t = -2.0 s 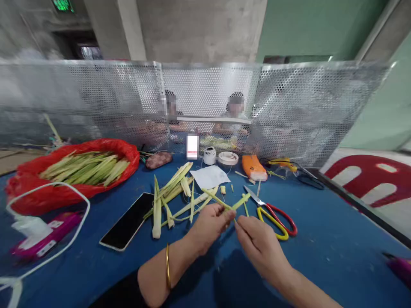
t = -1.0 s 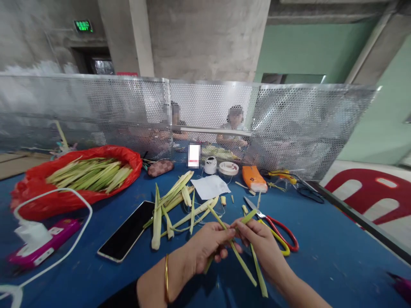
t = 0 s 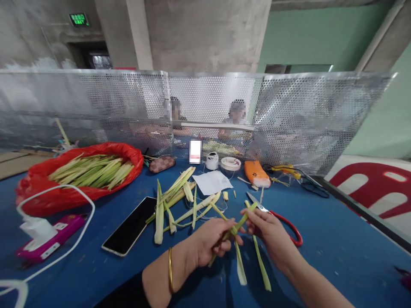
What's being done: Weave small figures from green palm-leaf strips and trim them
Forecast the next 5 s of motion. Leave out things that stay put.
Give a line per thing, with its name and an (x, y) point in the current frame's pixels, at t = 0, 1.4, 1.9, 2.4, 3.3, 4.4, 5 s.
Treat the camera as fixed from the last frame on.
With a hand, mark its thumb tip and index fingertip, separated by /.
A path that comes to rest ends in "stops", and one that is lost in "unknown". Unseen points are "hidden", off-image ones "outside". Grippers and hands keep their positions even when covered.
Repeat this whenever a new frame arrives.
woven green palm-leaf figure: (235, 230) (234, 228) (241, 242) (227, 208) (230, 211) (239, 230) (246, 252)
left hand: (241, 220)/(244, 233) (234, 213)/(244, 227) (249, 235)/(250, 247) (230, 206)/(234, 204) (230, 207)/(229, 211) (242, 230)/(244, 234) (255, 255)/(244, 266)
right hand: (247, 208)/(243, 213) (249, 206)/(242, 211) (243, 216)/(244, 227) (235, 221)/(234, 224) (243, 221)/(245, 240) (247, 217)/(246, 218) (237, 226)/(247, 241)

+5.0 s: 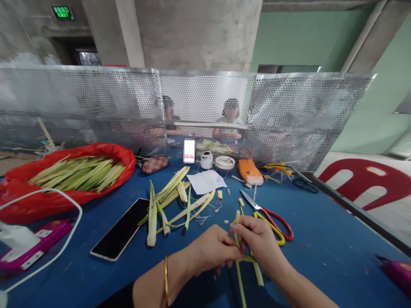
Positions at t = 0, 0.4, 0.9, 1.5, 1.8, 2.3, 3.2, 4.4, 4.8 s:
woven green palm-leaf figure: (239, 250) (225, 218) (225, 217) (225, 220) (225, 217) (219, 211) (222, 217) (237, 247) (221, 213)
left hand: (247, 252)/(237, 264) (229, 213)/(229, 220) (223, 206)/(228, 216) (225, 212)/(227, 218) (222, 211)/(223, 216) (216, 200)/(222, 208) (228, 216)/(223, 212) (245, 244)/(248, 254) (219, 210)/(220, 205)
right hand: (230, 224)/(240, 239) (263, 202)/(261, 190) (231, 221)/(230, 229) (234, 219)/(228, 225) (232, 220)/(232, 230) (234, 214)/(227, 211) (232, 215)/(237, 234) (230, 223)/(229, 232) (232, 219)/(233, 220)

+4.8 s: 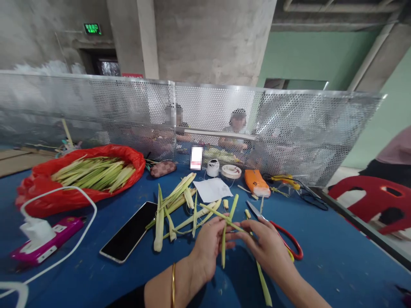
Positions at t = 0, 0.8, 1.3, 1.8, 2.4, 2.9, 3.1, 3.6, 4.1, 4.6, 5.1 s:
woven green palm-leaf figure: (229, 222) (247, 237) (251, 242) (244, 239) (231, 226) (236, 227) (236, 237) (231, 237) (228, 233) (228, 231) (233, 234)
left hand: (227, 219)/(228, 214) (248, 245)/(252, 231) (239, 223)/(241, 230) (251, 259)/(248, 269) (235, 232)/(238, 227) (242, 234)/(242, 231) (238, 237)/(238, 252) (238, 222)/(238, 245) (235, 227)/(241, 236) (238, 226)/(239, 231) (246, 235)/(248, 238)
right hand: (240, 230)/(240, 230) (245, 222)/(252, 236) (249, 225)/(261, 239) (244, 237)/(250, 249) (245, 239)/(240, 243) (251, 234)/(249, 236) (247, 240)/(243, 242) (239, 248)/(228, 243) (239, 253)/(227, 244) (239, 252)/(226, 240) (239, 245)/(232, 248)

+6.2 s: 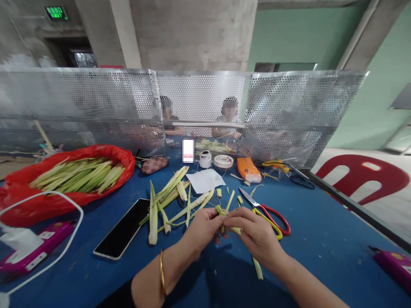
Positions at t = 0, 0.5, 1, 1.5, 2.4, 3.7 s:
woven green palm-leaf figure: (223, 215) (232, 219) (224, 213) (226, 214) (228, 217) (241, 242)
left hand: (233, 216)/(233, 223) (237, 226)/(240, 230) (229, 213)/(226, 221) (232, 216)/(227, 226) (229, 222)/(230, 232) (237, 251)/(230, 260)
right hand: (238, 223)/(225, 226) (237, 212)/(242, 224) (234, 217)/(230, 217) (237, 213)/(234, 216) (236, 214)/(234, 219) (234, 216)/(237, 227)

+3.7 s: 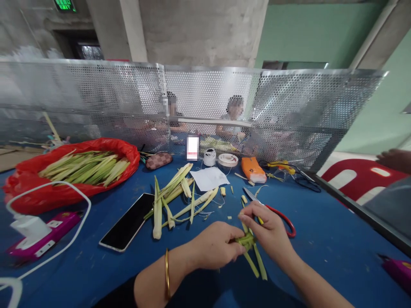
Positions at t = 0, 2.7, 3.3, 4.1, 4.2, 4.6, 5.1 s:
woven green palm-leaf figure: (247, 241) (243, 227) (243, 234) (236, 219) (235, 218) (227, 208) (222, 196)
left hand: (242, 250)/(236, 258) (245, 236)/(240, 245) (241, 246)/(238, 252) (246, 231)/(242, 230) (245, 225)/(242, 228) (234, 208)/(234, 214) (227, 204)/(230, 200)
right hand: (240, 214)/(242, 225) (295, 196)/(290, 198) (227, 207)/(231, 213) (235, 197)/(238, 207) (234, 198)/(238, 208) (240, 193)/(241, 199) (219, 211)/(218, 218)

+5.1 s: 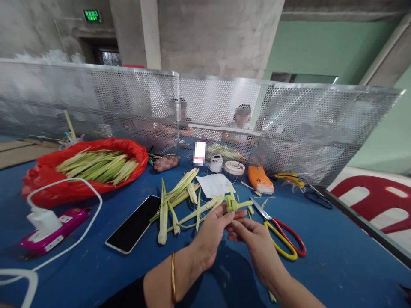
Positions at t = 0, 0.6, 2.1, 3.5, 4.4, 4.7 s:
woven green palm-leaf figure: (232, 204) (234, 208) (229, 206) (240, 248) (233, 226) (236, 232)
left hand: (238, 213)/(240, 209) (240, 215)/(242, 210) (235, 209)/(234, 212) (253, 247)/(226, 246) (237, 212)/(239, 222) (247, 221)/(246, 236)
right hand: (228, 220)/(226, 227) (230, 222)/(230, 230) (242, 210)/(242, 212) (235, 224)/(241, 230) (239, 213)/(240, 221) (239, 214)/(243, 225)

